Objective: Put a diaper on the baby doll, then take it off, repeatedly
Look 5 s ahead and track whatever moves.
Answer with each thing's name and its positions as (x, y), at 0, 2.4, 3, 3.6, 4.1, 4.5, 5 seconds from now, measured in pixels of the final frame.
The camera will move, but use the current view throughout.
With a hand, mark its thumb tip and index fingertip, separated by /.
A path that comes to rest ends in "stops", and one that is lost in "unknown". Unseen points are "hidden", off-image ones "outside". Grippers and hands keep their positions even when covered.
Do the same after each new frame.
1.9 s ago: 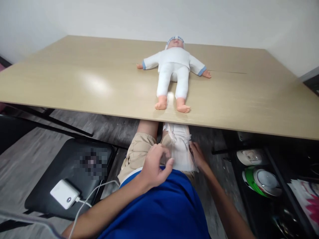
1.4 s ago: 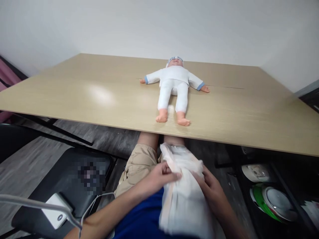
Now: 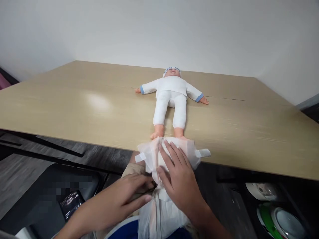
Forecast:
baby doll in white outfit: (171, 94) (176, 83) (172, 93) stops
white disposable diaper: (167, 176) (168, 120) (161, 133) (168, 121) (169, 118) (169, 120) (170, 107)
left hand: (148, 199)/(157, 187) (192, 68)/(188, 69) (177, 114)/(188, 106) (153, 121)/(164, 118) (151, 95)/(154, 93) (148, 100)/(149, 98) (163, 126)/(167, 123)
right hand: (159, 166)/(157, 146) (176, 100)/(175, 101) (187, 102)/(186, 99) (185, 102)/(188, 100) (184, 102)/(186, 98) (191, 99)/(192, 99) (168, 130)/(168, 132)

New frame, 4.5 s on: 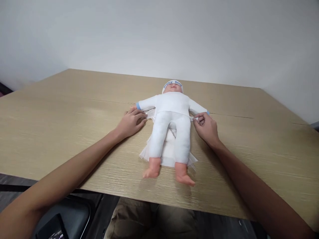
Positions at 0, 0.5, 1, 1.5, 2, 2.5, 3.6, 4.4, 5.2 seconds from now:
white disposable diaper: (169, 143) (170, 139) (166, 146) (168, 142) (173, 120) (170, 125) (170, 133) (171, 131) (170, 130)
left hand: (145, 120)/(147, 117) (163, 168)/(167, 160) (154, 160)/(148, 149) (155, 148)/(154, 146) (164, 100)/(162, 104) (164, 106)/(162, 109) (190, 123)/(189, 114) (187, 126)/(186, 112) (188, 123)/(184, 106)
right hand: (195, 119)/(195, 118) (169, 172)/(168, 174) (177, 163)/(179, 146) (177, 164)/(177, 148) (186, 110)/(187, 116) (181, 106)/(182, 115) (193, 126)/(198, 128) (194, 113)/(199, 121) (186, 125)/(184, 113)

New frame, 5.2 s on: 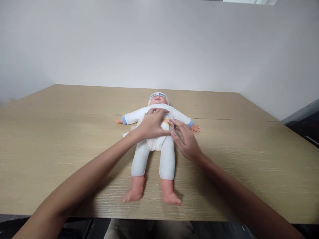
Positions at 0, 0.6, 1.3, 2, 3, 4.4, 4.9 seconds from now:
white disposable diaper: (158, 138) (156, 133) (155, 136) (156, 138) (157, 135) (157, 131) (156, 132)
left hand: (173, 130)/(169, 114) (147, 116)/(141, 123) (133, 133)/(127, 133) (146, 118)/(142, 125) (147, 115)/(145, 118) (151, 144)/(147, 146) (151, 144)/(145, 143)
right hand: (172, 132)/(168, 121) (171, 133)/(166, 121) (142, 126)/(143, 123) (143, 126)/(141, 110) (151, 117)/(144, 108) (161, 151)/(160, 147) (160, 150)/(164, 143)

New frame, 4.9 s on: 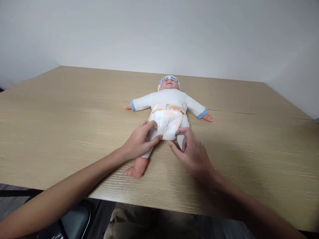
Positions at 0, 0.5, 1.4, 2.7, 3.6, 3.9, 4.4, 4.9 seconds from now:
baby doll in white outfit: (168, 110) (168, 110) (168, 110) (168, 110) (169, 112) (181, 118) hidden outside
white disposable diaper: (168, 122) (167, 123) (168, 124) (169, 123) (170, 121) (189, 133) hidden outside
left hand: (162, 135)/(156, 133) (162, 135)/(155, 127) (163, 130)/(164, 130) (145, 118)/(145, 113) (147, 103)/(144, 97) (146, 111)/(135, 103) outside outside
right hand: (171, 142)/(176, 135) (176, 136)/(181, 135) (172, 136)/(180, 144) (200, 127)/(200, 122) (188, 108)/(194, 110) (200, 107)/(201, 107) outside (179, 228)/(173, 209)

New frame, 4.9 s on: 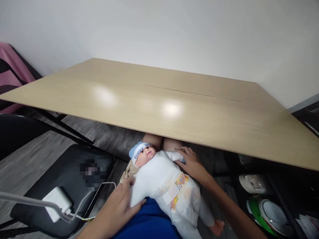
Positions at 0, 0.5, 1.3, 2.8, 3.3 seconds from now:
baby doll in white outfit: (167, 186) (166, 185) (166, 185) (162, 187) (155, 185)
white disposable diaper: (182, 198) (184, 200) (184, 212) hidden (176, 158)
left hand: (140, 199)/(137, 183) (184, 200)/(184, 187) (164, 219)/(164, 219) (186, 202)/(196, 190) (186, 219)/(192, 198)
right hand: (177, 159)/(174, 151) (183, 172)/(182, 176) (181, 186)/(183, 193) unknown

